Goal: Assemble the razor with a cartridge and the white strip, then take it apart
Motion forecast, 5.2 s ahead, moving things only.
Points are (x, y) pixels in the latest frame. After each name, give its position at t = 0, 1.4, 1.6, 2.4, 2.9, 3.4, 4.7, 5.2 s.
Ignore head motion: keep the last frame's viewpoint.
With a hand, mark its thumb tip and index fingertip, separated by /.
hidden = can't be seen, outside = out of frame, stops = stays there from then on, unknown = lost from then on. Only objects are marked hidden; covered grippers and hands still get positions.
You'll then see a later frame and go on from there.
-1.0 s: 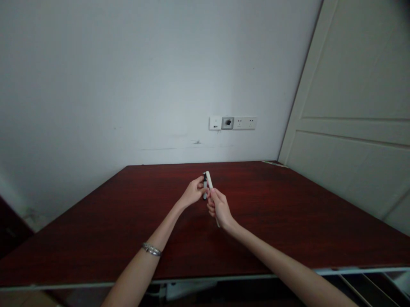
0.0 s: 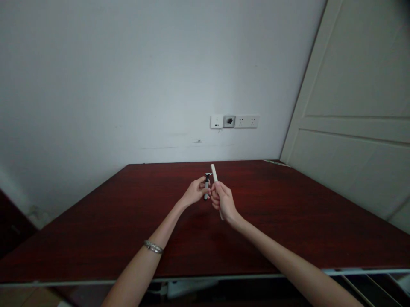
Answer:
white toothbrush: (218, 191) (225, 166) (222, 171) (223, 171) (224, 173) (225, 174) (229, 182) (226, 181)
right hand: (214, 185)/(212, 194) (218, 167)/(224, 175) (217, 168)/(223, 177) (219, 169)/(223, 178) (221, 170)/(225, 179) (221, 171)/(225, 181) (228, 182)/(218, 181) (224, 182)/(216, 181)

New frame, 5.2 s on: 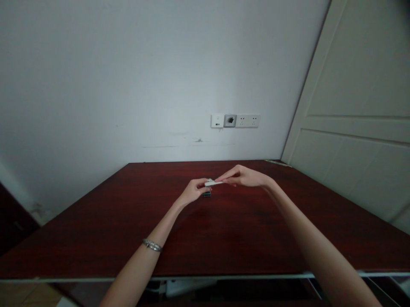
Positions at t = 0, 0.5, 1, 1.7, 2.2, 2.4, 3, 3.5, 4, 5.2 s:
white toothbrush: (225, 181) (225, 181) (221, 179) (219, 181) (223, 181) (227, 173) (225, 175) (224, 179) (227, 176) (225, 188)
left hand: (212, 189)/(213, 187) (211, 190)/(212, 186) (212, 187)/(214, 179) (212, 188)/(214, 183) (212, 189)/(213, 183) (210, 186)/(208, 181) stops
right hand: (224, 181)/(215, 180) (226, 181)/(216, 181) (218, 179)/(212, 170) (218, 183)/(210, 174) (223, 180)/(213, 174) (226, 173)/(219, 165) (224, 174)/(218, 167) (225, 179)/(218, 172) (226, 176)/(218, 170) (222, 179)/(219, 185)

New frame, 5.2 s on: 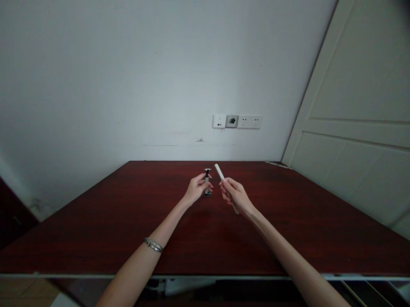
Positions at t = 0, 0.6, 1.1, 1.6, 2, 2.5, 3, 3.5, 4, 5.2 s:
silver and black razor handle: (207, 181) (209, 182) (209, 183) (209, 183) (210, 182) (210, 180) (210, 181) (210, 181) (213, 186) (211, 186)
white toothbrush: (227, 188) (222, 195) (221, 202) (219, 202) (225, 196) (231, 188) (230, 184) (229, 181) (231, 169) (230, 170)
right hand: (223, 179)/(221, 185) (220, 186)/(218, 194) (220, 190)/(219, 198) (217, 190)/(216, 198) (221, 191)/(218, 198) (230, 187)/(220, 181) (228, 183)/(217, 178) (227, 182)/(216, 177) (228, 170)/(219, 165) (228, 170)/(221, 165)

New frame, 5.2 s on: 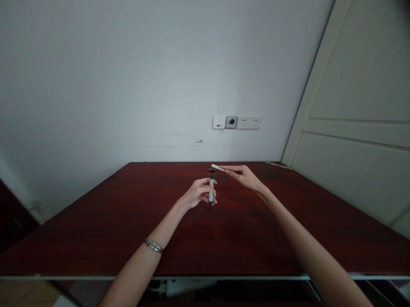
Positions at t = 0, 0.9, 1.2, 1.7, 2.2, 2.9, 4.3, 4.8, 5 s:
silver and black razor handle: (211, 188) (202, 180) (202, 179) (201, 180) (201, 180) (200, 181) (208, 187) (205, 186) (204, 185)
white toothbrush: (230, 171) (230, 191) (229, 194) (230, 202) stops
left hand: (215, 187)/(216, 185) (206, 181)/(206, 178) (206, 180)/(206, 177) (205, 180)/(206, 177) (204, 180)/(205, 177) (204, 182)/(204, 178) (211, 189)/(213, 184) (210, 187)/(209, 183) (207, 185)/(207, 181)
right hand: (228, 172)/(221, 167) (227, 190)/(220, 187) (228, 195)/(222, 192) (230, 202)/(223, 202) (230, 202)/(223, 202) (207, 192)/(205, 193) (211, 192)/(211, 196) (209, 191)/(210, 195) (209, 189)/(209, 192)

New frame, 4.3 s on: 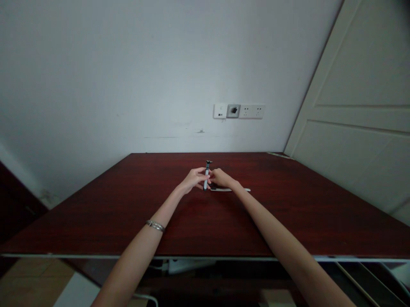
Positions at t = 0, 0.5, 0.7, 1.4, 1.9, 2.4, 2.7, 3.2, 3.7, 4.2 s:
silver and black razor handle: (207, 175) (205, 174) (203, 173) (202, 172) (202, 172) (198, 169) (198, 168) (202, 171) (206, 175) (206, 176)
dark razor cartridge with green strip: hidden hidden hidden (210, 174) (209, 175) (206, 170) (206, 170) (210, 159) (208, 160) (207, 161)
left hand: (210, 177)/(212, 172) (209, 174)/(209, 171) (207, 173)/(206, 169) (207, 174)/(206, 169) (205, 173)/(204, 169) (202, 169)/(200, 165) (203, 168)/(200, 164) (207, 172)/(204, 170) (213, 178)/(205, 176) (213, 178)/(205, 176)
right hand: (210, 180)/(211, 184) (209, 179)/(210, 183) (209, 177)/(209, 180) (212, 174)/(211, 176) (211, 174)/(210, 176) (211, 172)/(208, 171) (211, 170)/(208, 170) (215, 160)/(213, 157) (213, 162)/(210, 159) (212, 162)/(210, 160)

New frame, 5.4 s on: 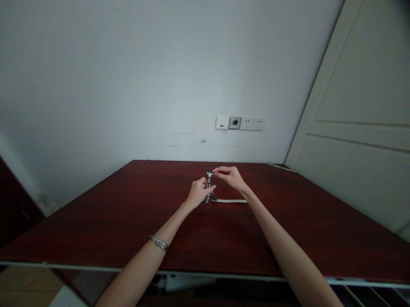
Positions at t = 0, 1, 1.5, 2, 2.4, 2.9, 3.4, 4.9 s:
silver and black razor handle: (208, 187) (206, 184) (202, 181) (200, 184) (199, 192) (198, 193) (200, 196) (200, 196)
dark razor cartridge with green strip: (209, 172) (207, 169) (199, 166) (200, 172) (198, 183) (196, 184) (196, 184) hidden
green and black razor cartridge: hidden hidden hidden (193, 188) (193, 188) (193, 188) (193, 188) (209, 178)
left hand: (215, 187)/(208, 188) (213, 183)/(208, 183) (204, 174)/(206, 176) (199, 175)/(199, 182) (189, 171)/(190, 174) (188, 173)/(188, 173) (189, 185)/(189, 179) (210, 183)/(212, 170)
right hand: (215, 174)/(213, 173) (217, 170)/(215, 166) (203, 187)/(208, 193) (199, 192)/(203, 197) (197, 199)/(200, 200) (196, 200)/(200, 200) (202, 187)/(208, 194) (211, 179)/(211, 179)

